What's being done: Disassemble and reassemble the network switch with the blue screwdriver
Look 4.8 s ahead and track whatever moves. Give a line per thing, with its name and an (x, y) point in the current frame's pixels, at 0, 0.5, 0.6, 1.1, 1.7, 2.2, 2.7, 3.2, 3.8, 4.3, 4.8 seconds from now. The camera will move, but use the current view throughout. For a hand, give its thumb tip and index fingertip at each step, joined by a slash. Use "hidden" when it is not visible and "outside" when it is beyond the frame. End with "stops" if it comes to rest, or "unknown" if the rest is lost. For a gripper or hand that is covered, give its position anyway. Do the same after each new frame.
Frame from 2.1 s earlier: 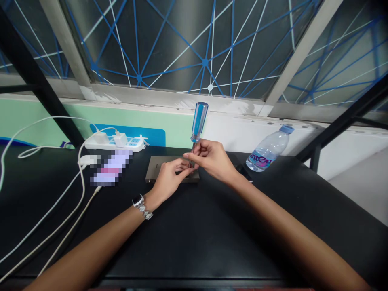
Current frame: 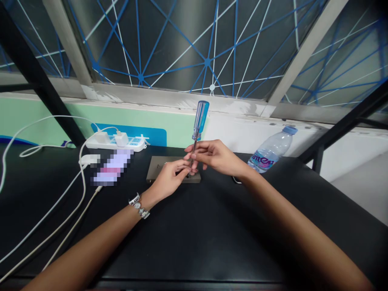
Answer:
blue-handled screwdriver: (198, 129) (198, 130) (199, 130) (197, 129) (197, 130) (212, 124) (237, 153) (223, 164) (224, 158) (227, 148) (202, 121)
network switch with green circuit board: (173, 169) (173, 169) (173, 169) (173, 169) (173, 169) (174, 169) (176, 169) (178, 171) (180, 190) (176, 189) (174, 189)
left hand: (192, 168)/(196, 170) (193, 170)/(192, 169) (193, 169)/(194, 171) (194, 170)/(194, 168) (183, 172)/(191, 171) (174, 181)/(188, 180) (178, 182)/(191, 166) (183, 179)/(180, 162) (187, 167)/(198, 169) (180, 166)/(189, 169) (183, 165)/(188, 170)
right hand: (189, 157)/(185, 154) (185, 157)/(196, 157) (185, 158)/(191, 157) (188, 159)/(190, 161) (189, 159)/(190, 160) (196, 145)/(201, 150) (222, 160)/(222, 165) (213, 169)/(215, 173) (214, 168)/(216, 171) (214, 160)/(216, 162) (190, 137)/(195, 141)

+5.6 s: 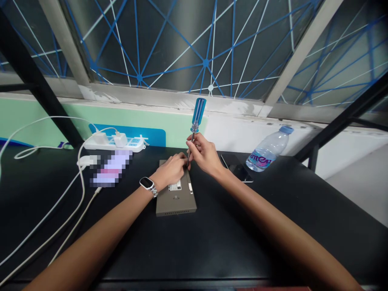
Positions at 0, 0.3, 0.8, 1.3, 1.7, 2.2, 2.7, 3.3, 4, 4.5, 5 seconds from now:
left hand: (182, 165)/(188, 170) (182, 166)/(188, 171) (181, 166)/(188, 170) (182, 165)/(188, 170) (181, 166)/(188, 170) (181, 166)/(188, 170) (181, 166)/(188, 170) (180, 163)/(190, 160) (189, 160)/(191, 161) (191, 158)/(192, 160) (191, 159)/(194, 159)
right hand: (188, 143)/(187, 142) (190, 142)/(185, 138) (188, 143)/(189, 147) (186, 145)/(192, 149) (187, 144)/(186, 150) (185, 147)/(190, 150) (186, 146)/(185, 147) (185, 147)/(184, 148) (185, 148)/(190, 148) (187, 147)/(187, 149) (185, 147)/(191, 146)

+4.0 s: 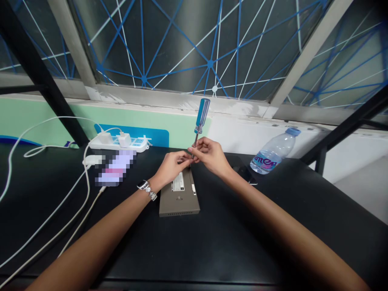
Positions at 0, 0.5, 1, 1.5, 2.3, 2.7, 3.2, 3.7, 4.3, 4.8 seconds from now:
right hand: (189, 150)/(194, 149) (191, 148)/(191, 150) (189, 148)/(195, 147) (192, 147)/(191, 147) (190, 149)/(191, 152) (190, 148)/(186, 146) (191, 147)/(190, 150) (188, 150)/(196, 150) (192, 146)/(189, 148) (191, 148)/(192, 150)

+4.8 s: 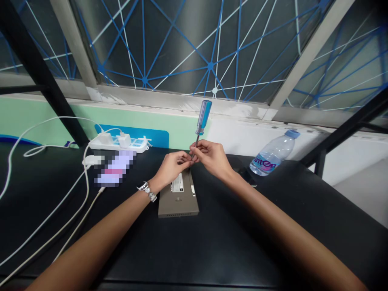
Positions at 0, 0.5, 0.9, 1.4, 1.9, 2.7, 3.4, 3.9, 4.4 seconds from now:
blue-handled screwdriver: (201, 128) (224, 132) (234, 163) (231, 170) (231, 171) (223, 169) (211, 176) (201, 164) (201, 164)
network switch with green circuit board: (178, 188) (178, 188) (178, 188) (178, 188) (178, 188) (178, 188) (179, 188) (180, 188) (186, 181)
small screw: hidden (188, 169) (187, 175) (186, 170) (188, 171) hidden hidden hidden (138, 174)
left hand: (193, 162)/(193, 163) (185, 162)/(187, 164) (184, 175)/(186, 175) (184, 172)/(185, 171) (184, 170)/(188, 169) (137, 169)/(142, 166) (180, 174)/(178, 163) (178, 169)/(169, 157) (175, 164)/(175, 147)
right hand: (191, 149)/(192, 152) (208, 144)/(208, 147) (211, 168)/(222, 166) (212, 169)/(221, 169) (212, 171)/(220, 170) (206, 170)/(208, 166) (208, 178)/(210, 180) (196, 182)/(201, 174) (193, 184)/(194, 161)

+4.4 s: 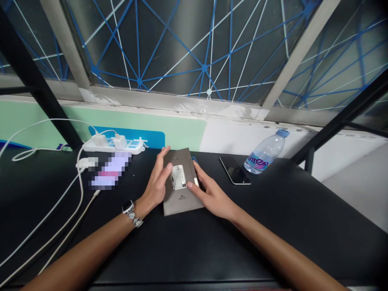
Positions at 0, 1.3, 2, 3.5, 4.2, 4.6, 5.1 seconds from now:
blue-handled screwdriver: (195, 160) (195, 160) (195, 160) (204, 168) (196, 135) (193, 134) (188, 131)
network switch with green circuit board: (182, 181) (171, 184) (179, 188) (176, 197) stops
gray metal switch cover: hidden (190, 180) (196, 147) (169, 153) stops
left hand: (171, 164)/(171, 148) (179, 169)/(180, 165) (174, 173)/(168, 164) (176, 165)/(184, 166) (186, 165)/(190, 164) (185, 164)/(189, 164) (184, 163)/(186, 166)
right hand: (189, 183)/(190, 161) (197, 177)/(192, 176) (201, 167)/(196, 161) (195, 161)/(202, 170) (189, 139)/(191, 141) (187, 139)/(190, 140) (181, 135)/(193, 143)

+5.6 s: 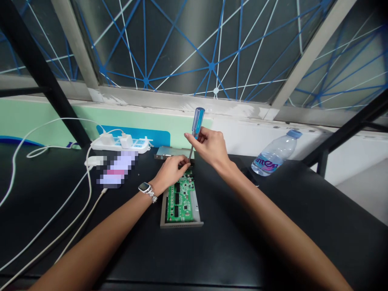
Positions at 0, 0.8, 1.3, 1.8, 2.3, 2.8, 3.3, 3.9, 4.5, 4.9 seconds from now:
left hand: (189, 164)/(189, 167) (190, 164)/(189, 166) (190, 162)/(195, 157) (190, 160)/(194, 162) stops
right hand: (188, 134)/(199, 144) (188, 136)/(195, 142) (189, 136)/(193, 141) (188, 136)/(203, 142) (191, 136)/(200, 144) (190, 137)/(198, 142) (188, 136)/(203, 142) (190, 137)/(198, 141) (188, 143)/(194, 143) (186, 146)/(193, 148)

